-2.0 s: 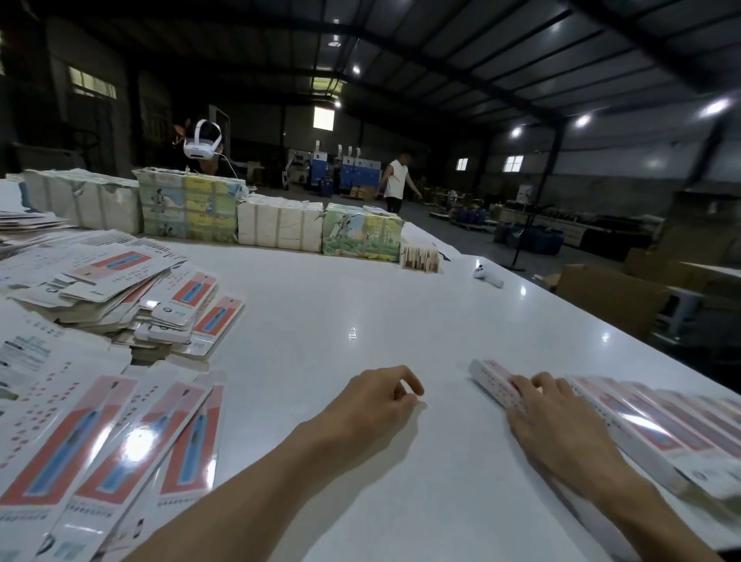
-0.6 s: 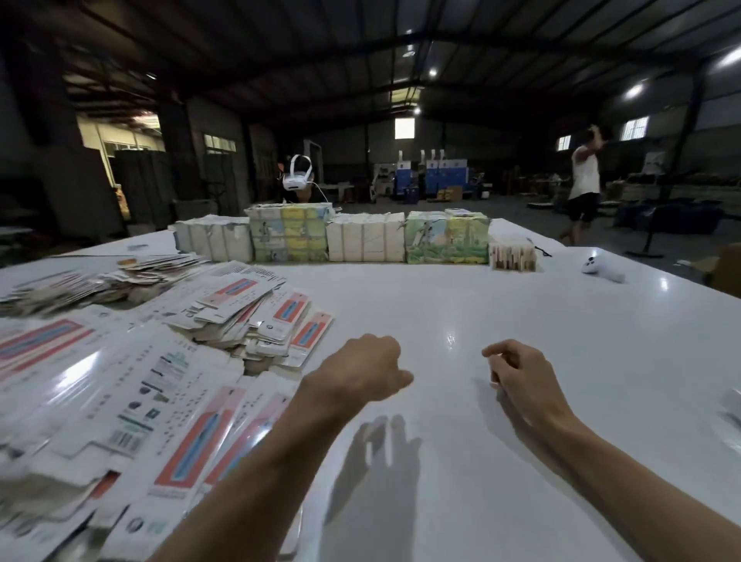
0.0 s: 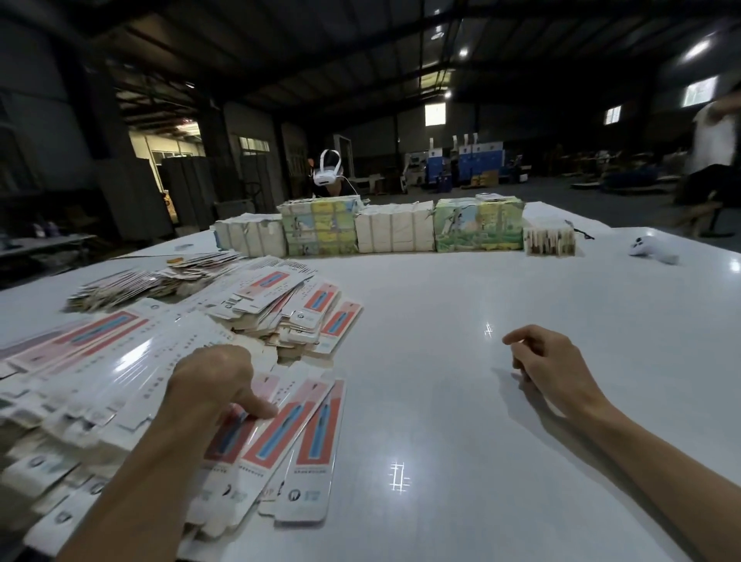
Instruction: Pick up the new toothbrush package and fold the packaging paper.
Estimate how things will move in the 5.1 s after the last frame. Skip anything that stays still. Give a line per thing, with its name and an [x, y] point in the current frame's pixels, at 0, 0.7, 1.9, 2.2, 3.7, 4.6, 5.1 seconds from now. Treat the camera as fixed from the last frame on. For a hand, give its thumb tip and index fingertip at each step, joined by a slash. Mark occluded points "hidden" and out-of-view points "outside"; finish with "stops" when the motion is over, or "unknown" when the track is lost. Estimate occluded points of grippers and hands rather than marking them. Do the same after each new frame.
white and pink toothbrush package: [229, 435] [384, 355] [475, 389] [473, 386] [475, 390] [482, 395] [475, 394]
left hand: [281, 420]/[234, 385] [408, 327]/[403, 325] [463, 315]/[500, 355] [478, 316]/[504, 361] [518, 371]/[479, 316] [528, 385]/[491, 309] [524, 378]/[490, 309]
right hand: [520, 345]/[504, 345] [516, 343]/[501, 343] [493, 318]/[489, 330] [494, 312]/[483, 314] [514, 309]/[505, 309] [516, 318]/[505, 318] [510, 324]/[495, 318]

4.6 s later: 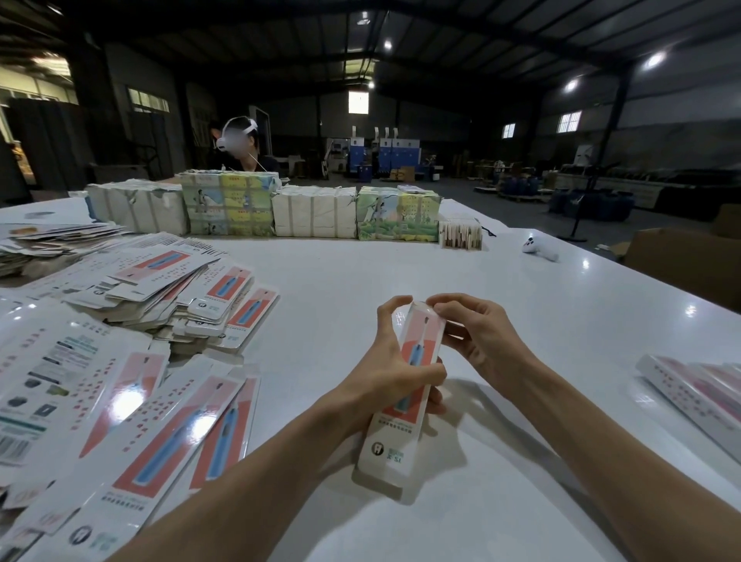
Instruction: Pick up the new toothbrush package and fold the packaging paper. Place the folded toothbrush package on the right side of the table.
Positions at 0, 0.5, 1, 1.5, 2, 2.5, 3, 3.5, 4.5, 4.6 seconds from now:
white and pink toothbrush package: [408, 388] [399, 388] [375, 390] [374, 355] [387, 327] [635, 397] [692, 402] [652, 383] stops
white and pink toothbrush package: [168, 448] [168, 448] [168, 448] [168, 448] [168, 448] [168, 448] [168, 448] [168, 448] [148, 445] [163, 427]
left hand: [448, 374]/[416, 298] [445, 367]/[414, 299] [433, 361]/[403, 303] [396, 314]/[376, 322] [399, 324]/[411, 323] [427, 379]/[446, 384] [427, 380]/[448, 385] [415, 362]/[422, 378] [210, 436]/[188, 384] [214, 409]/[211, 366]
right hand: [438, 308]/[428, 307] [432, 314]/[419, 308] [422, 313]/[414, 308] [410, 320]/[403, 317] [412, 343]/[415, 315] [610, 395]/[613, 362] [660, 400]/[666, 374] [430, 334]/[422, 331] [443, 337]/[428, 334] [441, 338]/[427, 335]

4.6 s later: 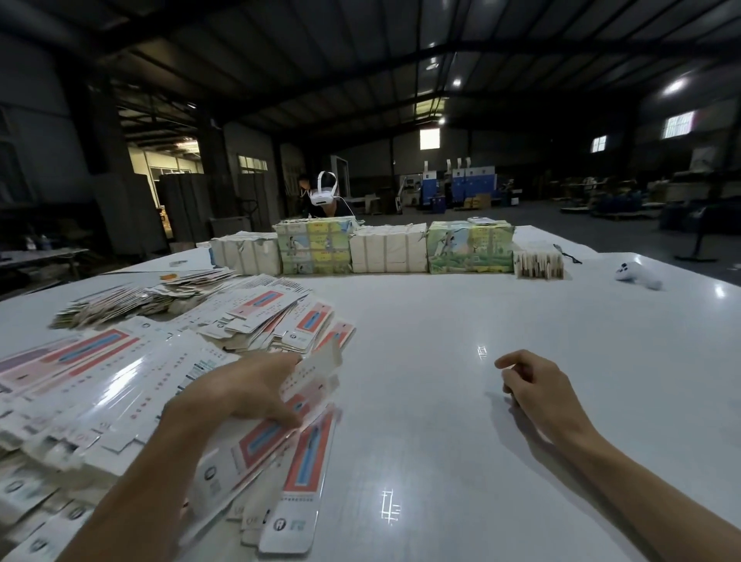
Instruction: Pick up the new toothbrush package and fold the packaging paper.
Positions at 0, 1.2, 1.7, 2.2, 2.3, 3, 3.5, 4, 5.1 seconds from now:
white and pink toothbrush package: [269, 431] [460, 411] [463, 410] [450, 401] [442, 396] [450, 400] [455, 418] [460, 425] [459, 432]
left hand: [302, 425]/[300, 388] [471, 352]/[482, 374] [451, 338]/[489, 371] [450, 335]/[486, 377] [439, 335]/[476, 370] [438, 336]/[442, 321] [496, 384]/[454, 343] [506, 395]/[481, 353] [507, 405]/[476, 335]
right hand: [511, 372]/[496, 369] [468, 341]/[463, 338] [475, 338]/[475, 344] [475, 333]/[469, 327] [464, 343]/[469, 328] [466, 342]/[468, 330] [470, 353]/[466, 349] [493, 346]/[478, 345] [494, 343]/[481, 344]

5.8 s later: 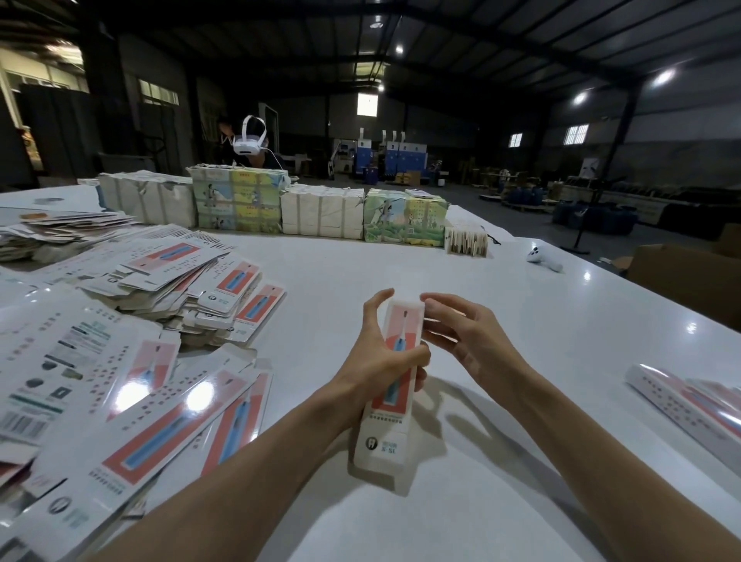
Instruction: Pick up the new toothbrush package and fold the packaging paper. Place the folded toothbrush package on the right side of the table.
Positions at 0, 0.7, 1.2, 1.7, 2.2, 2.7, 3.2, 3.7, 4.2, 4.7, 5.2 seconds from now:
white and pink toothbrush package: [393, 382] [406, 378] [391, 353] [402, 321] [576, 394] [720, 418] stops
white and pink toothbrush package: [156, 440] [156, 440] [156, 440] [156, 440] [156, 440] [156, 440] [156, 440] [201, 417] [229, 378] [413, 376] [416, 390]
left hand: [430, 354]/[399, 292] [425, 338]/[387, 307] [376, 300]/[394, 317] [401, 303]/[416, 321] [441, 386]/[451, 395] [441, 388]/[453, 394] [422, 377]/[441, 385] [269, 382]/[240, 350] [282, 338]/[260, 329] [424, 322]/[421, 318] [389, 305]/[428, 350]
right hand: [430, 303]/[419, 300] [416, 313]/[411, 302] [392, 325]/[387, 338] [391, 338]/[405, 323] [559, 402]/[562, 380] [692, 432]/[702, 403] [439, 329]/[439, 324] [451, 336]/[441, 331] [453, 336]/[440, 331] [452, 312]/[450, 295] [423, 324]/[421, 324]

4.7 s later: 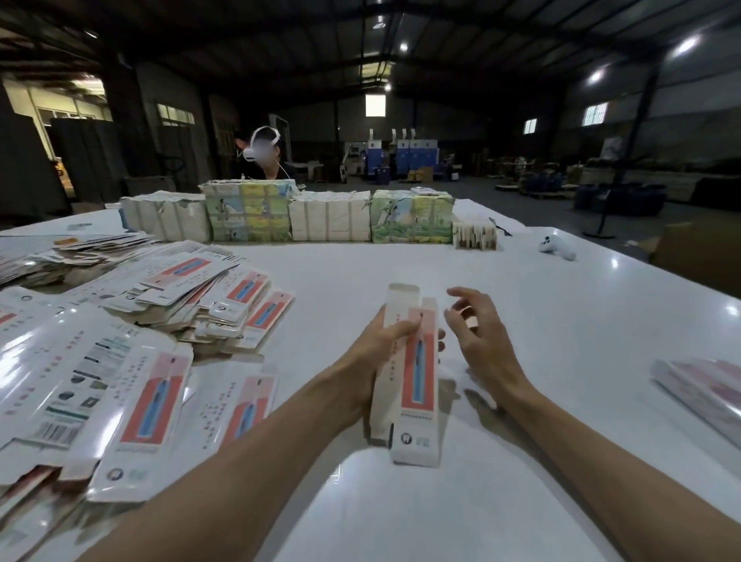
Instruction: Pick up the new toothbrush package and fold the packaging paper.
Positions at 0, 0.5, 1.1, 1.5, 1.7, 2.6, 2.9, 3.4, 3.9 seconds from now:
white and pink toothbrush package: [411, 374] [413, 387] [399, 380] [416, 378] [431, 372] [410, 391] [407, 393] [412, 396] [413, 399]
left hand: [422, 320]/[420, 316] [386, 306]/[426, 347] [401, 308]/[425, 340] [406, 310]/[413, 313] [411, 307]/[423, 308] [453, 372]/[431, 316] [453, 371]/[432, 315] [455, 377]/[430, 311] [459, 379]/[436, 302]
right hand: [451, 309]/[448, 292] [421, 322]/[420, 323] [423, 317]/[420, 306] [431, 312]/[439, 304] [443, 306]/[444, 302] [450, 318]/[442, 311] [455, 312]/[441, 313] [454, 311]/[445, 315] [457, 314]/[447, 317]

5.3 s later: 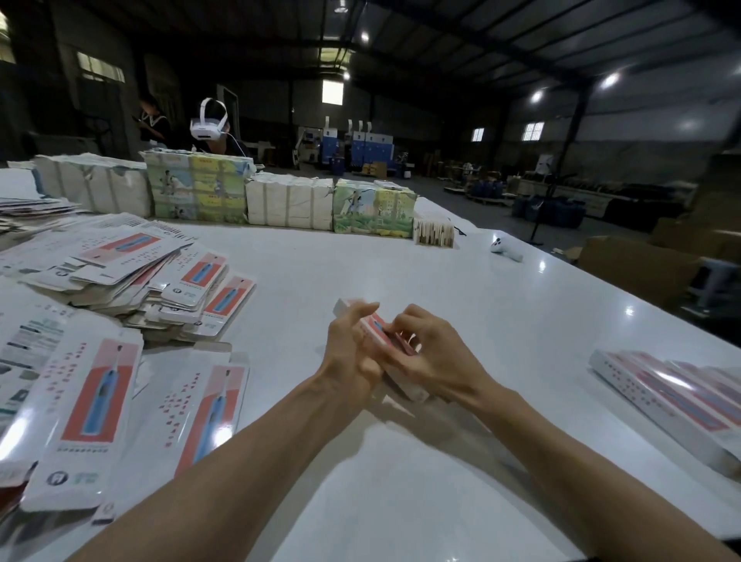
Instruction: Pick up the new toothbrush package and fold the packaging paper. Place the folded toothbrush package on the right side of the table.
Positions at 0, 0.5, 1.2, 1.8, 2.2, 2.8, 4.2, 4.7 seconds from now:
white and pink toothbrush package: [386, 345] [523, 340] [653, 399] stops
white and pink toothbrush package: [205, 426] [205, 426] [205, 426] [205, 426] [187, 457] [212, 429] [374, 374] [371, 367]
left hand: [382, 306]/[390, 316] [426, 349]/[439, 351] [436, 382]/[454, 386] [307, 335]/[280, 322] [222, 439]/[154, 409] [244, 380]/[232, 385] [382, 302]/[401, 341] [357, 311]/[382, 336]
right hand: [375, 335]/[389, 342] [507, 358]/[513, 322] [569, 367]/[573, 351] [419, 322]/[411, 316] [414, 324]/[405, 317] [416, 328]/[404, 321] [404, 299]/[388, 309] [385, 310]/[390, 299]

